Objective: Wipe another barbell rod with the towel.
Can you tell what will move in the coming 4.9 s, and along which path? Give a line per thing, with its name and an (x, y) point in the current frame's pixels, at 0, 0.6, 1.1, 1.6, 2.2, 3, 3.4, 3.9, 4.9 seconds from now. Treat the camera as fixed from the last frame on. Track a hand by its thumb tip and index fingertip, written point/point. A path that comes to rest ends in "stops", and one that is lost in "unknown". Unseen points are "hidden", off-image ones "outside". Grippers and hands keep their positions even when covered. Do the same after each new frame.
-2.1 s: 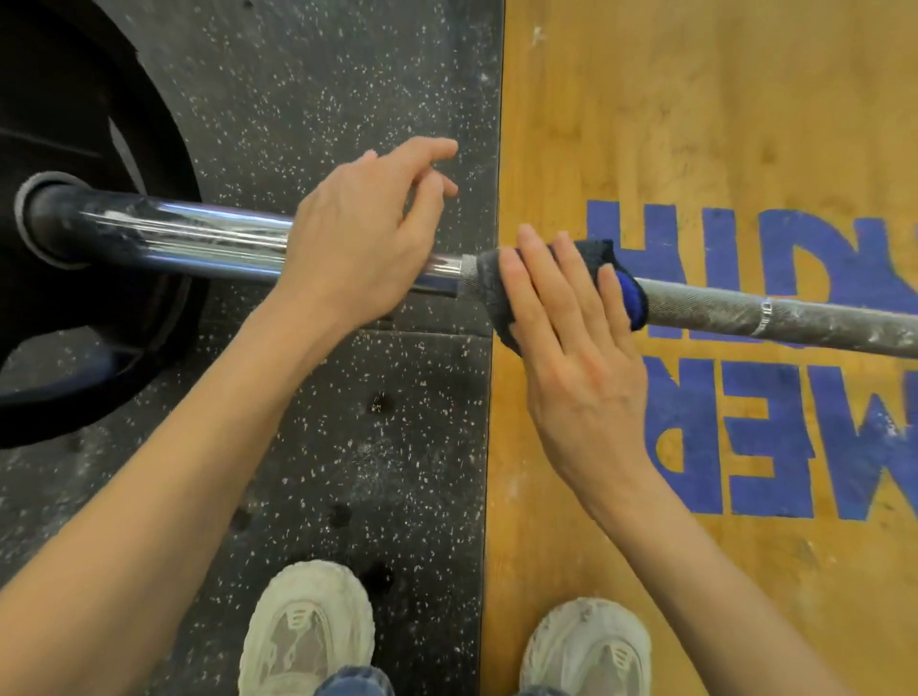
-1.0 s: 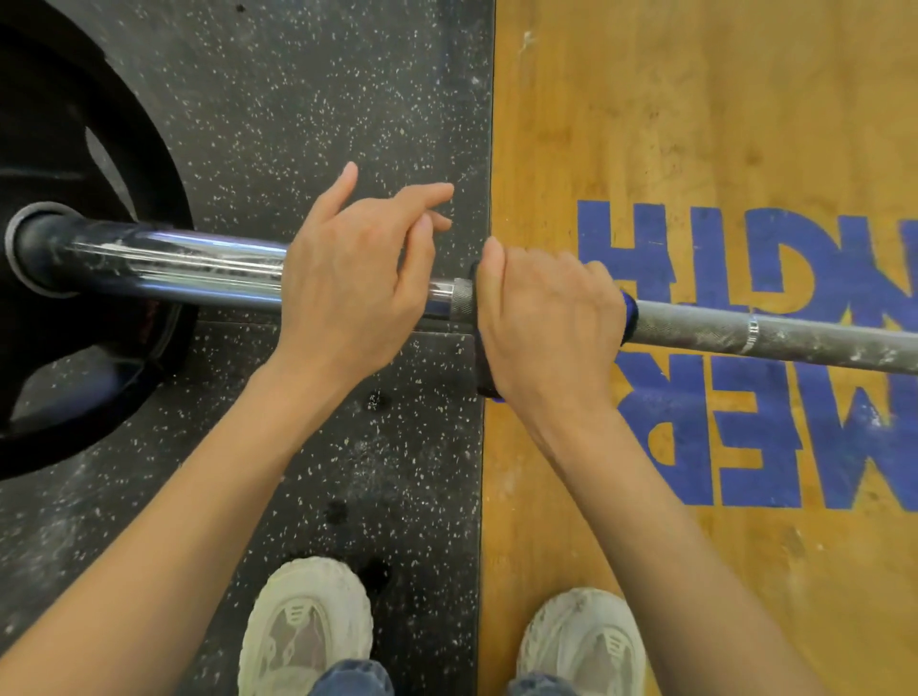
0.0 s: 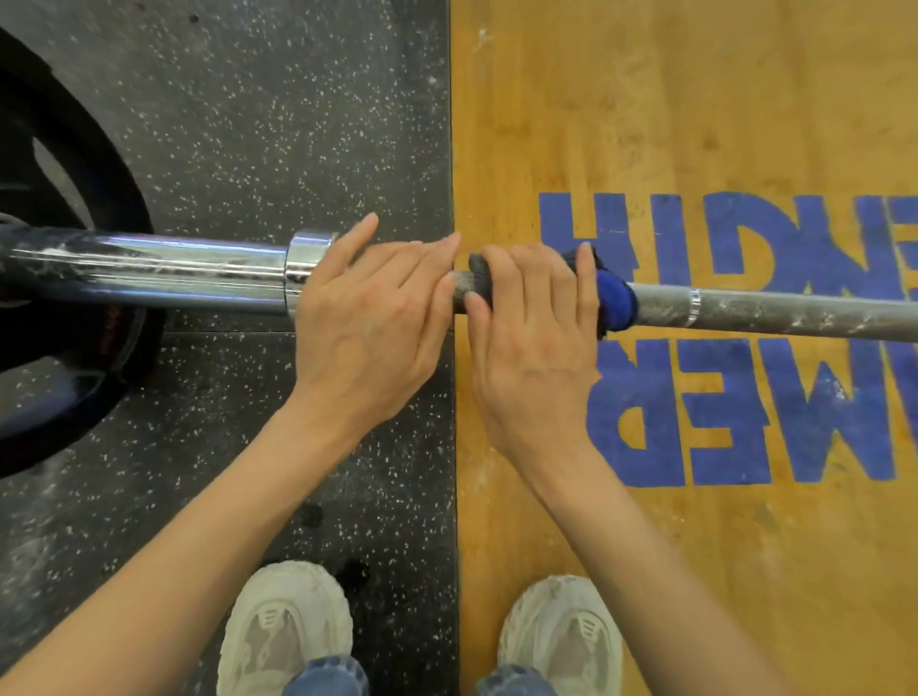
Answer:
dark grey and blue towel: (554, 290) (655, 297) (609, 279) (643, 254) (595, 181) (622, 181) (666, 238) (645, 306) (632, 308)
steel barbell with black plates: (459, 291) (487, 292) (495, 278) (497, 240) (503, 178) (517, 176) (521, 227) (535, 309) (533, 300)
left hand: (440, 261)/(444, 228) (478, 270)/(488, 230) (483, 245)/(486, 230) (479, 193)/(473, 214) (488, 114)/(474, 166) (481, 113)/(486, 141) (477, 181)/(484, 170) (475, 284)/(481, 231) (483, 278)/(480, 216)
right hand: (491, 278)/(500, 251) (591, 294)/(613, 240) (553, 293)/(569, 225) (611, 272)/(636, 206) (586, 220)/(558, 134) (589, 168)/(601, 122) (638, 206)/(624, 205) (581, 294)/(567, 284) (563, 220)/(558, 281)

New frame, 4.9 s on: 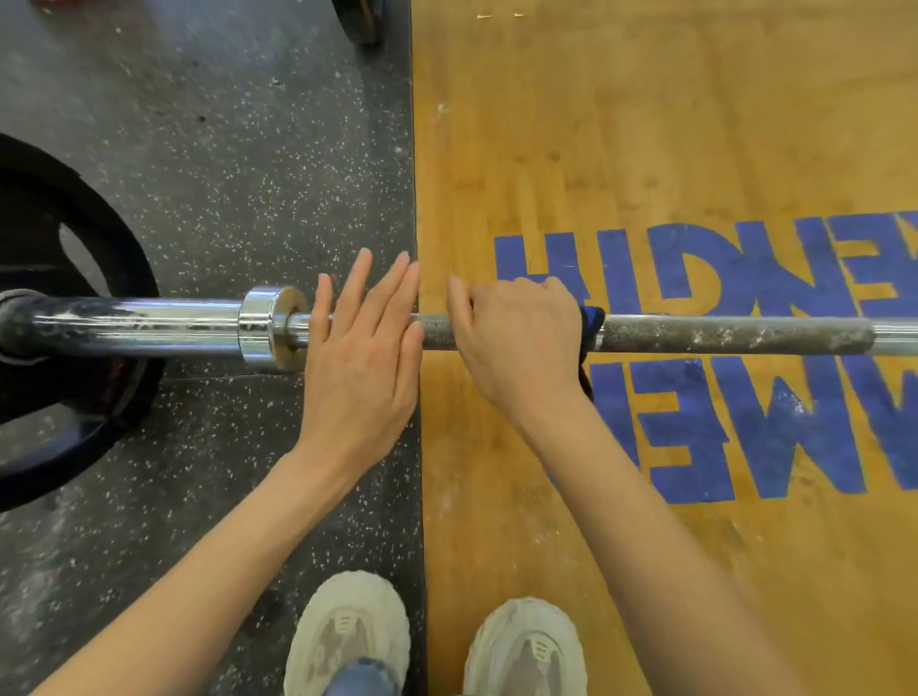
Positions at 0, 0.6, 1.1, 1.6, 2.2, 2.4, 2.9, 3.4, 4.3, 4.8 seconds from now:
dark grey and blue towel: (548, 333) (571, 321) (664, 316) (601, 274) (615, 235) (635, 237) (627, 223) (601, 219) (676, 224) (636, 201)
steel barbell with black plates: (459, 332) (520, 329) (550, 315) (540, 273) (527, 236) (527, 232) (534, 230) (549, 229) (589, 233) (603, 212)
left hand: (409, 315)/(409, 263) (483, 319)/(485, 260) (493, 298)/(496, 256) (487, 238)/(489, 243) (495, 194)/(485, 232) (488, 188)/(480, 228) (490, 178)/(486, 211) (493, 178)/(489, 181) (532, 215)/(536, 184) (534, 188)/(537, 169)
right hand: (476, 262)/(484, 313) (529, 300)/(536, 307) (619, 281)/(605, 298) (579, 260)/(586, 235) (581, 225)/(592, 201) (626, 235)/(643, 188) (577, 247)/(601, 190) (577, 247)/(581, 187) (655, 257)/(658, 185) (598, 201)/(596, 168)

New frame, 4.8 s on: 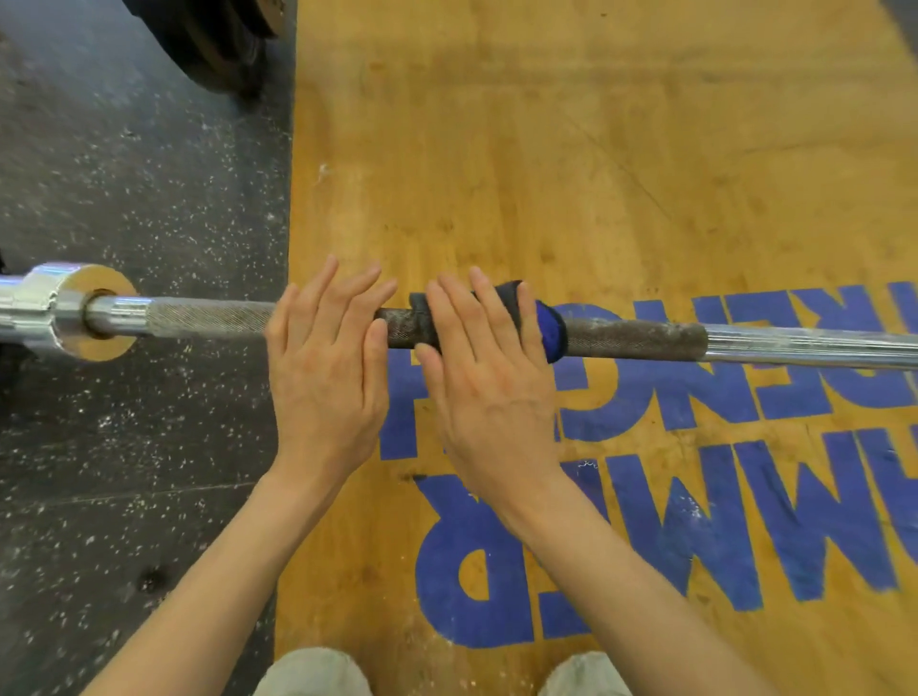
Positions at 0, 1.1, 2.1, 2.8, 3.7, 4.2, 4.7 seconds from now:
dark grey and blue towel: (491, 323) (493, 433) (521, 475) (537, 471) (620, 440) (564, 403) (649, 357)
steel barbell with black plates: (459, 330) (454, 432) (462, 472) (506, 478) (534, 451) (536, 407) (528, 359)
left hand: (369, 312)/(384, 278) (364, 443)/(373, 381) (390, 440)/(395, 383) (459, 467)/(465, 393) (457, 438)/(472, 384) (454, 384)/(460, 356) (456, 323)/(460, 333)
right hand: (442, 328)/(448, 280) (469, 405)/(460, 401) (451, 411)/(456, 458) (501, 437)/(493, 414) (574, 431)/(556, 410) (551, 412)/(546, 358) (615, 374)/(634, 321)

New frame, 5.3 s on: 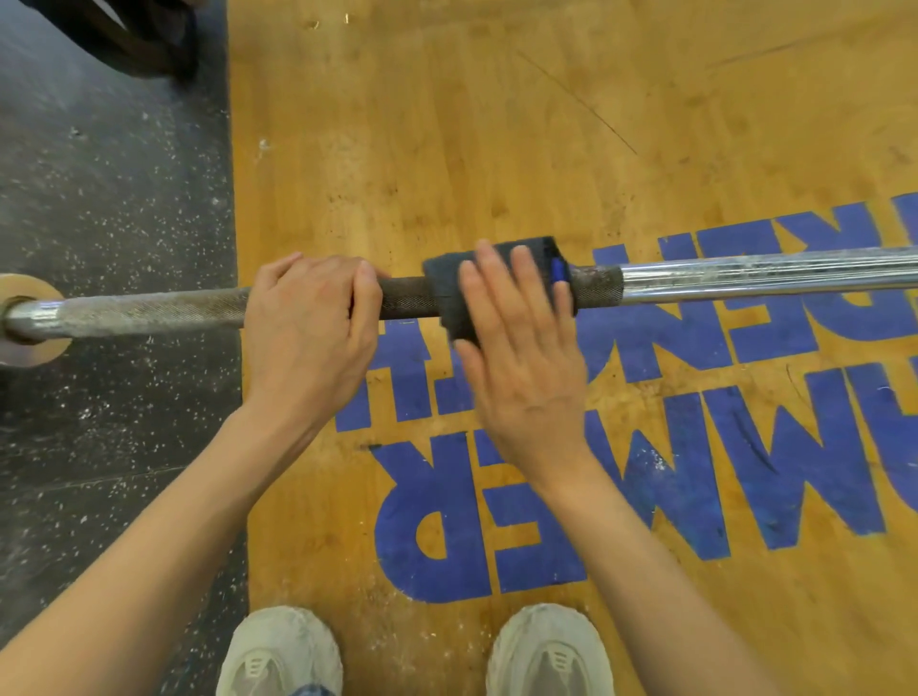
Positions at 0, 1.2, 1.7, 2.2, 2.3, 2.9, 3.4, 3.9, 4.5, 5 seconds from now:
dark grey and blue towel: (499, 286) (589, 347) (497, 419) (591, 483) (549, 490) (546, 449) (565, 430) (600, 447) (584, 436) (587, 382)
steel barbell with black plates: (459, 294) (436, 360) (453, 419) (460, 497) (463, 503) (487, 461) (542, 439) (514, 451) (642, 443) (620, 382)
left hand: (350, 259)/(373, 291) (368, 344)/(377, 297) (367, 421)/(372, 356) (389, 513)/(381, 422) (407, 502)/(401, 412) (410, 450)/(401, 372) (408, 432)/(399, 356) (415, 447)/(408, 373) (509, 421)/(512, 349) (492, 347)/(502, 308)
right hand: (473, 322)/(489, 257) (548, 341)/(556, 304) (472, 410)/(478, 367) (563, 443)/(546, 462) (504, 467)/(493, 462) (493, 430)/(492, 430) (510, 438)/(517, 426) (541, 379)/(553, 441) (534, 426)/(534, 407) (551, 371)/(562, 338)

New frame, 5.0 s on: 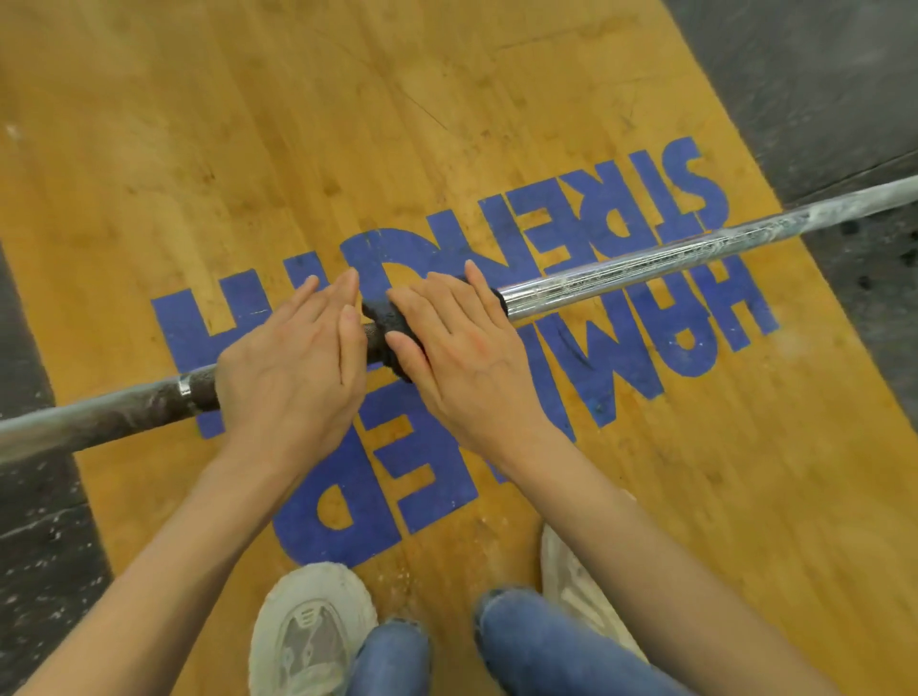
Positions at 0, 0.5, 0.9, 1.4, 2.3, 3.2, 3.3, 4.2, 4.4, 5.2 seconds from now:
dark grey and blue towel: (433, 321) (467, 285) (489, 275) (518, 280) (511, 257) (515, 214) (525, 203) (501, 200) (474, 197) (475, 185)
steel barbell with black plates: (459, 316) (442, 300) (453, 296) (471, 295) (454, 282) (439, 238) (435, 236) (421, 222) (418, 219) (418, 191)
left hand: (342, 304)/(348, 274) (350, 323)/(331, 259) (351, 328)/(336, 257) (391, 314)/(368, 248) (388, 287)/(370, 236) (365, 211)/(364, 215) (367, 208)/(367, 213) (398, 215)/(388, 170) (393, 210)/(388, 169) (375, 175)/(379, 143)
right hand: (400, 316)/(406, 289) (442, 288)/(445, 246) (458, 276)/(452, 247) (501, 275)/(488, 244) (469, 277)/(466, 228) (493, 227)/(486, 182) (488, 216)/(484, 175) (479, 218)/(473, 170) (441, 218)/(443, 166) (452, 225)/(458, 162)

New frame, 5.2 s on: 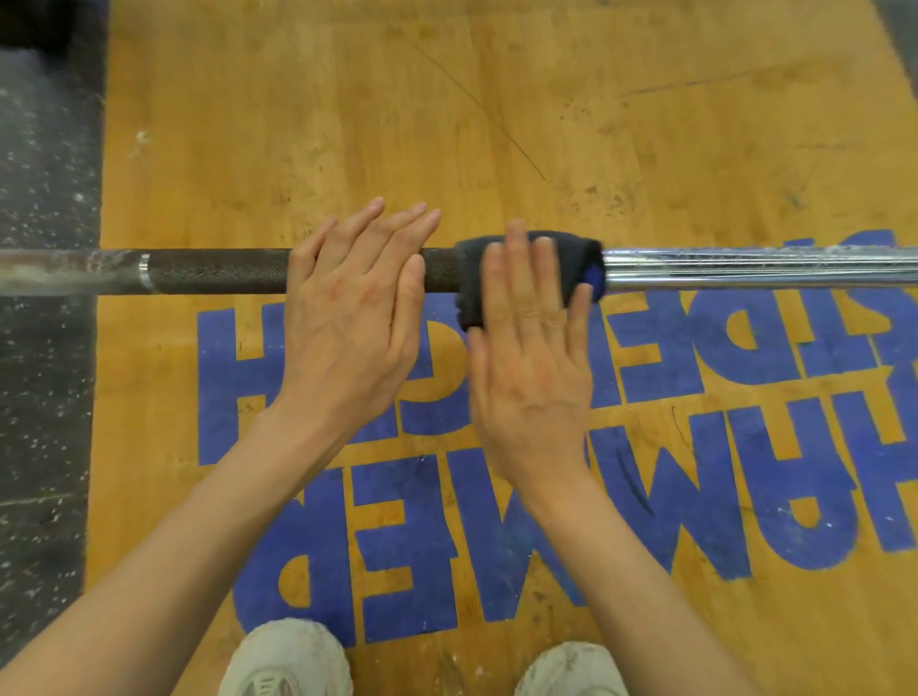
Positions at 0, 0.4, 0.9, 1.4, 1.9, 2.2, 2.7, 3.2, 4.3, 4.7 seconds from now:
dark grey and blue towel: (531, 276) (550, 256) (545, 291) (550, 336) (557, 413) (564, 463) (580, 507) (600, 476) (687, 360) (689, 329)
steel barbell with black plates: (459, 270) (459, 263) (460, 299) (480, 344) (478, 416) (476, 462) (483, 514) (513, 478) (505, 358) (517, 317)
left hand: (402, 248)/(428, 205) (404, 247)/(423, 198) (409, 297)/(422, 231) (415, 361)/(421, 285) (424, 448)/(425, 363) (426, 443)/(421, 363) (435, 497)/(432, 409) (434, 463)/(434, 379) (424, 312)/(437, 318) (485, 309)/(490, 244)
right hand: (491, 317)/(516, 244) (498, 246)/(504, 198) (491, 311)/(512, 259) (486, 327)/(510, 280) (494, 437)/(512, 374) (517, 489)/(518, 430) (502, 460)/(496, 463) (549, 475)/(549, 410) (640, 365)/(654, 297) (617, 347)/(674, 286)

